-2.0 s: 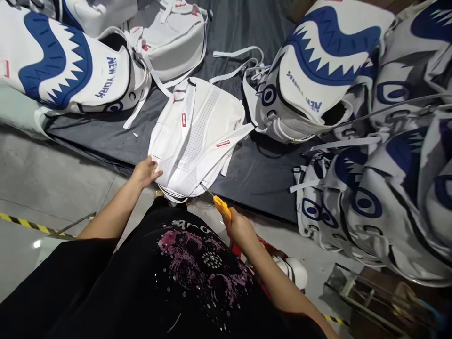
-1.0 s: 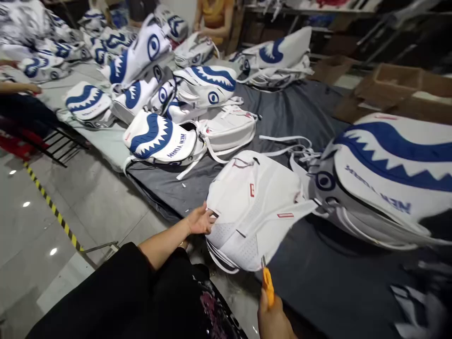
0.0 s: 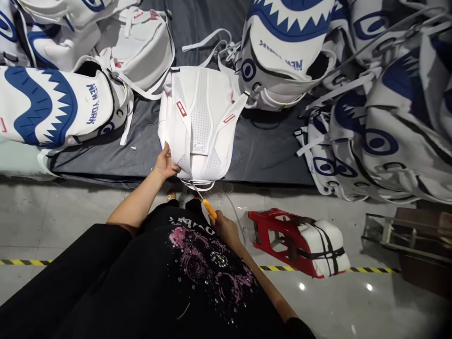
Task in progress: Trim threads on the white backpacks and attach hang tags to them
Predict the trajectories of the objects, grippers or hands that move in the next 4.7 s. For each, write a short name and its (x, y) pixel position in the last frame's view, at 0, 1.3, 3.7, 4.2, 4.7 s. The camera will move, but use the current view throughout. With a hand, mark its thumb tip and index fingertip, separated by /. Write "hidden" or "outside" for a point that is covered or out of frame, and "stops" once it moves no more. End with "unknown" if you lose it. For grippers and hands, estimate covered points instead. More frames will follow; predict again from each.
white backpack with blue shark mouth: (198, 125) (199, 131) (215, 116) (206, 115) (198, 112)
orange thread trimming tool: (209, 208) (230, 191) hidden hidden hidden
left hand: (166, 143)/(176, 150) (173, 155)/(170, 154) (242, 108)/(232, 116) (230, 82)/(216, 108) (205, 88)/(201, 110)
right hand: (212, 219)/(215, 221) (232, 196)/(228, 198) unknown

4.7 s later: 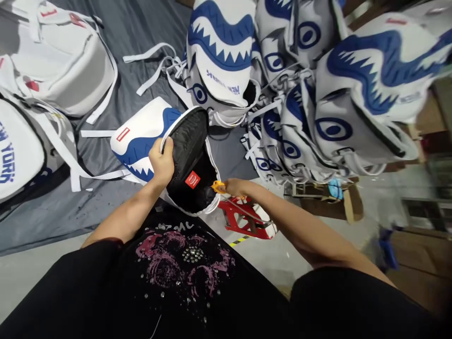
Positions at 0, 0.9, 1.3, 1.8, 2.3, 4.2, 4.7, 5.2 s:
white backpack with blue shark mouth: (168, 155) (169, 147) (184, 127) (176, 137) (178, 139) hidden (257, 41) (257, 41)
white backpack with blue shark mouth: (18, 155) (18, 155) (18, 155) (18, 155) (18, 155) (18, 155) (18, 155) outside
orange thread trimming tool: hidden (186, 176) (193, 175) (204, 161) (217, 144) hidden hidden (196, 150)
left hand: (172, 136)/(169, 149) (190, 147)/(177, 157) (216, 158)/(203, 153) (197, 185)/(198, 184) (193, 193)/(195, 193) unknown

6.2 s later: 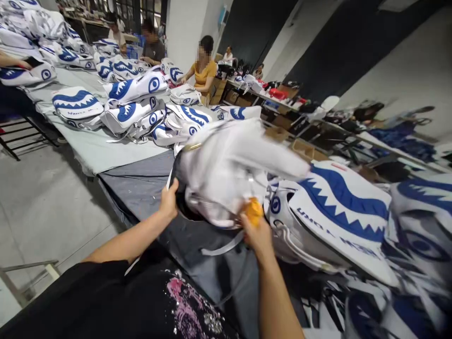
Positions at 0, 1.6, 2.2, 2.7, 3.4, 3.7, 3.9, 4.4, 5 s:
white backpack with blue shark mouth: (230, 174) (196, 202) (197, 199) (198, 202) stops
orange thread trimming tool: (253, 211) (222, 196) (213, 226) (221, 238) (244, 229) (243, 267) (242, 261) (212, 281) (171, 260)
left hand: (179, 176)/(181, 178) (174, 197)/(174, 206) (181, 213)/(184, 197) (174, 215)/(179, 211) (176, 234)/(184, 219) (184, 222)/(183, 226) (187, 222)/(184, 229) (179, 216)/(181, 204) (173, 194)/(169, 199)
right hand: (236, 216)/(235, 212) (214, 198)/(215, 207) (216, 219)/(219, 229) (217, 237)/(218, 246) (234, 229)/(238, 237) (241, 262)/(242, 272) (239, 261)/(238, 271) (207, 280)/(210, 288) (166, 261)/(168, 269)

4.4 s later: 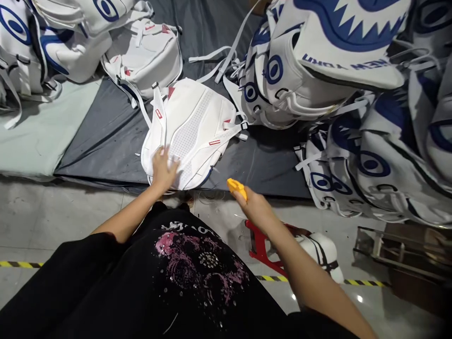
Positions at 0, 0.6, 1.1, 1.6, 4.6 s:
white backpack with blue shark mouth: (189, 134) (191, 134) (194, 132) (191, 131) (209, 153)
orange thread trimming tool: (237, 188) (195, 196) (205, 189) (205, 190) (230, 202)
left hand: (177, 161)/(171, 149) (156, 144)/(155, 152) (152, 138)/(164, 146) (151, 137)/(164, 146) (204, 145)/(199, 148)
right hand: (234, 191)/(236, 193) (192, 200)/(197, 202) (199, 192)/(204, 195) (201, 193)/(206, 195) (228, 207)/(224, 204)

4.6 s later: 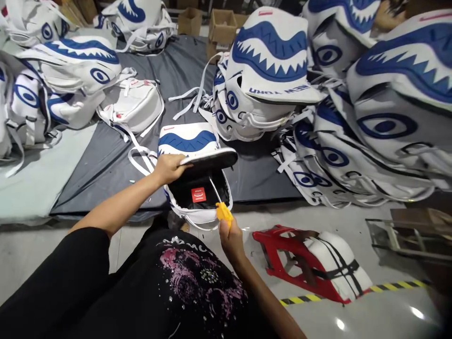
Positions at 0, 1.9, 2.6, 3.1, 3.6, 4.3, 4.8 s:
white backpack with blue shark mouth: (194, 169) (169, 147) (175, 144) (182, 146) (179, 145) (189, 146) (191, 149)
orange thread trimming tool: (224, 213) (213, 205) (213, 194) (185, 192) (205, 192) (196, 181) (197, 179)
left hand: (189, 163)/(186, 166) (172, 142)/(170, 149) (177, 144)/(174, 149) (174, 137)/(169, 143) (174, 138)/(170, 144) (170, 133)/(166, 138) (173, 137)/(167, 138)
right hand: (222, 218)/(219, 216) (212, 202)/(219, 211) (207, 193)/(215, 199) (182, 196)/(187, 195) (203, 191)/(210, 196) (192, 182)/(198, 183) (194, 180)/(198, 181)

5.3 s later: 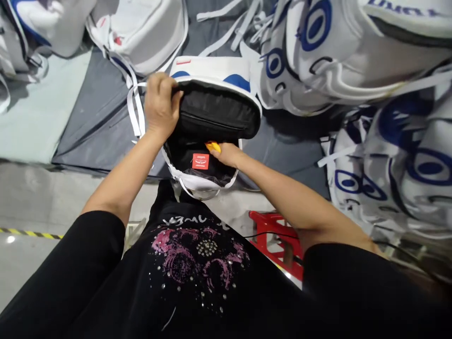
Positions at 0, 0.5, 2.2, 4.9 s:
white backpack with blue shark mouth: (208, 122) (203, 122) (212, 95) (230, 111)
orange thread trimming tool: (213, 148) (216, 148) (211, 135) (208, 145)
left hand: (182, 96)/(176, 89) (185, 125)/(182, 100) (185, 70)/(177, 81) (205, 126)/(222, 108)
right hand: (210, 151)/(215, 151) (211, 149)/(215, 150) (211, 139)/(222, 141) (215, 128)/(204, 136)

